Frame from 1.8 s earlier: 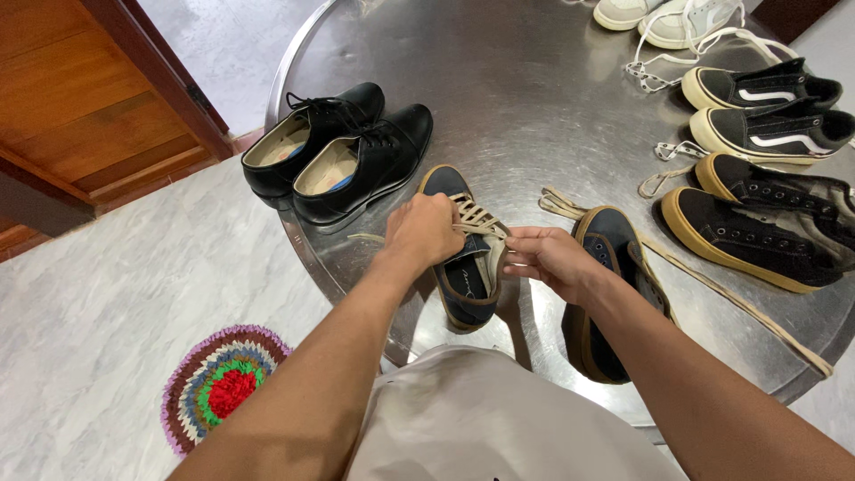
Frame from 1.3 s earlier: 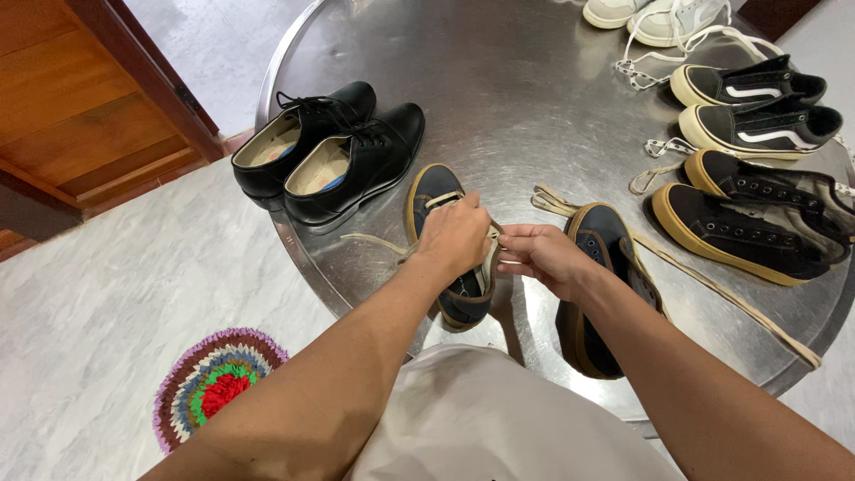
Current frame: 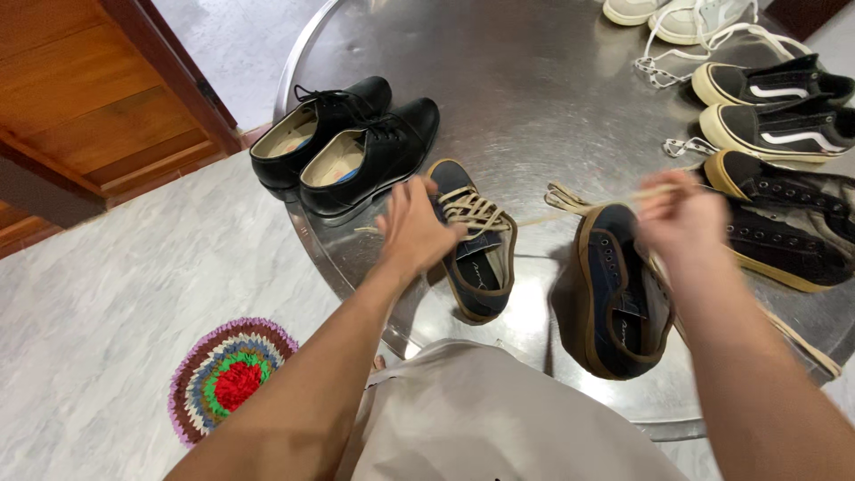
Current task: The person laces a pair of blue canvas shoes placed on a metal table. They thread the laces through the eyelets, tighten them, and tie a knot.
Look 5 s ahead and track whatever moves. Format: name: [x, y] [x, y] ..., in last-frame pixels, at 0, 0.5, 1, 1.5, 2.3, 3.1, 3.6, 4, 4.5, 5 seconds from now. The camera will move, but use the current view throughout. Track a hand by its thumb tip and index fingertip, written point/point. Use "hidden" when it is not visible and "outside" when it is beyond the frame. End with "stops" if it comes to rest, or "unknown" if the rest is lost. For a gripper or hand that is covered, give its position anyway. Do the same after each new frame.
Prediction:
blue canvas shoe: [472, 240] [461, 240] [452, 245] [457, 253] [464, 256] [468, 262] stops
beige shoelace: [478, 215] [453, 218] [453, 218] [453, 218] [453, 218] [474, 227] [472, 230] [464, 232] [465, 236] [468, 239]
left hand: [465, 230]/[434, 188] [454, 238]/[423, 214] [450, 257]/[433, 214] [449, 233]/[440, 226] [452, 258]/[430, 215] [499, 167]/[489, 108] [472, 196]/[468, 192] [469, 200]/[450, 191] [461, 201]/[448, 194] [357, 223]/[369, 234]
right hand: [673, 179]/[669, 169] [488, 258]/[487, 232] [471, 229]/[478, 219] [489, 255]/[494, 249] [503, 262]/[504, 223] [479, 192]/[474, 204] [523, 141]/[517, 170] [482, 221]/[476, 207] [477, 219]/[472, 194] [549, 213]/[533, 230]

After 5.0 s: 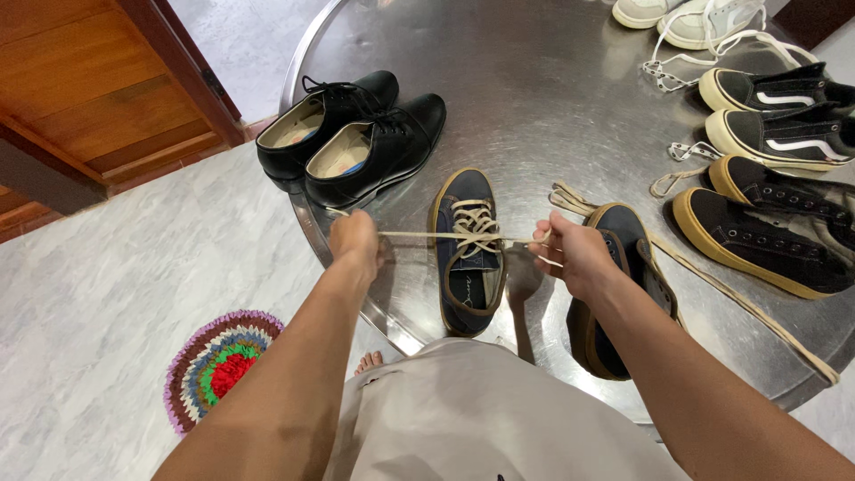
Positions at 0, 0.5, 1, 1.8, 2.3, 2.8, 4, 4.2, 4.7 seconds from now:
beige shoelace: [473, 234] [475, 234] [482, 229] [481, 231] [494, 229] [483, 231] stops
left hand: [362, 215]/[374, 227] [438, 247]/[444, 242] [443, 207]/[447, 208] [433, 243]/[438, 242] [493, 203]/[500, 210] [485, 212]/[483, 203] [482, 213]/[483, 219] [482, 216]/[484, 220] [462, 244]/[453, 229]
right hand: [555, 212]/[538, 228] [512, 250]/[511, 240] [539, 214]/[534, 211] [549, 206]/[547, 203] [513, 196]/[505, 196] [491, 227]/[492, 232] [503, 216]/[511, 228] [503, 222]/[513, 229] [522, 224]/[534, 222]

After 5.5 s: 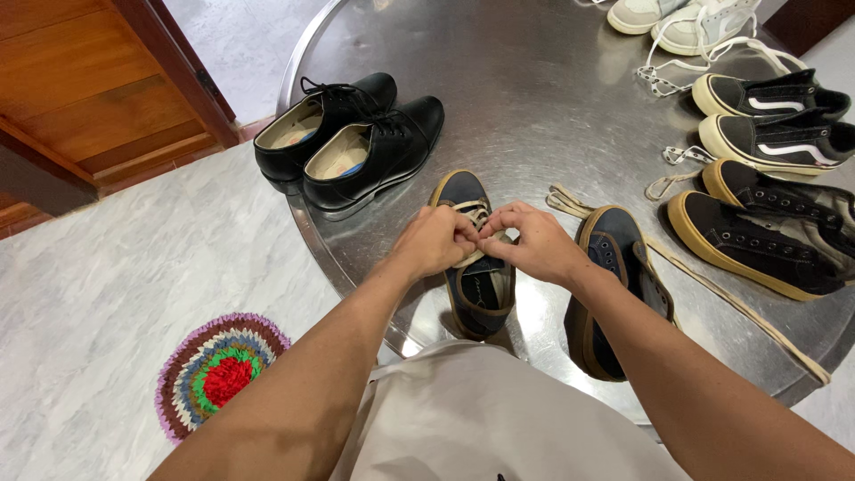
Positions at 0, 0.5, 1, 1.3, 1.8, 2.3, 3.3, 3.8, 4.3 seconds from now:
blue canvas shoe: [473, 255] [473, 255] [473, 255] [473, 255] [472, 256] [457, 262] [446, 261] [448, 235] [451, 233]
beige shoelace: [477, 240] [481, 243] [469, 235] [478, 236] [459, 232] stops
left hand: [468, 249]/[474, 243] [476, 247]/[478, 240] [446, 245]/[443, 230] [490, 253]/[480, 234] [478, 282]/[446, 226] [463, 255]/[439, 230] [418, 252]/[393, 236] [409, 190]/[432, 209] [401, 179]/[461, 202]
right hand: [482, 247]/[488, 243] [488, 252]/[487, 240] [489, 237]/[487, 229] [498, 226]/[498, 230] [498, 286]/[516, 210] [476, 299]/[481, 274] [558, 267]/[559, 252] [493, 261]/[497, 196] [488, 267]/[483, 200]

